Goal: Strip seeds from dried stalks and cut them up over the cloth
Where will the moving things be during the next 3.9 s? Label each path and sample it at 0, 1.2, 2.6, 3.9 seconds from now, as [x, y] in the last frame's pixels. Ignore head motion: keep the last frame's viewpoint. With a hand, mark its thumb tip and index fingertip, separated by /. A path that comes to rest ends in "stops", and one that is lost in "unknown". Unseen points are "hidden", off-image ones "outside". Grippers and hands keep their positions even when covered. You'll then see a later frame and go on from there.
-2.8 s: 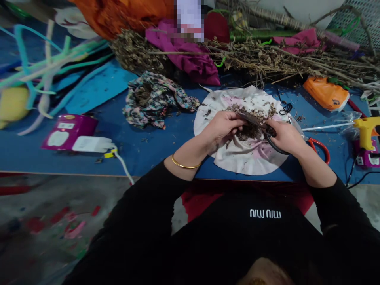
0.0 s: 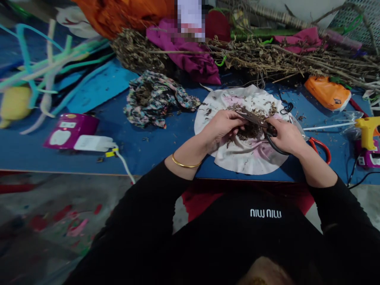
black scissors: [263, 123] [262, 125] [263, 124] [271, 130]
left hand: [248, 123]/[247, 124] [245, 124]/[246, 124] [247, 122]/[247, 120] [228, 105]/[229, 104]

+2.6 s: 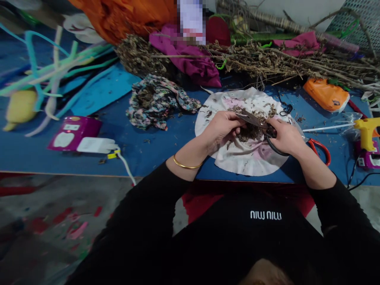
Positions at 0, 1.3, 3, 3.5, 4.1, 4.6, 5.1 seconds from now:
black scissors: [263, 126] [270, 132] [263, 135] stops
wrapped stick with pink end: [294, 26] [294, 26] [314, 7] [301, 19] [313, 14] stops
long dried leafy stalk: hidden hidden hidden [275, 68] [262, 53] [205, 6] [167, 71]
thin bare twig: hidden hidden [355, 44] [358, 44] [364, 48] [354, 10] [349, 13]
magenta fabric strip: hidden hidden hidden hidden [339, 47] [351, 26] [263, 75]
left hand: [247, 124]/[247, 122] [228, 107]/[229, 106] [300, 20]/[297, 21] [303, 22]/[298, 22] [303, 37]/[299, 41] outside/[283, 3] [183, 55]/[191, 61]
right hand: [268, 135]/[264, 122] [268, 141]/[265, 123] [354, 69]/[351, 65] [360, 66]/[356, 66] outside outside outside/[372, 56]

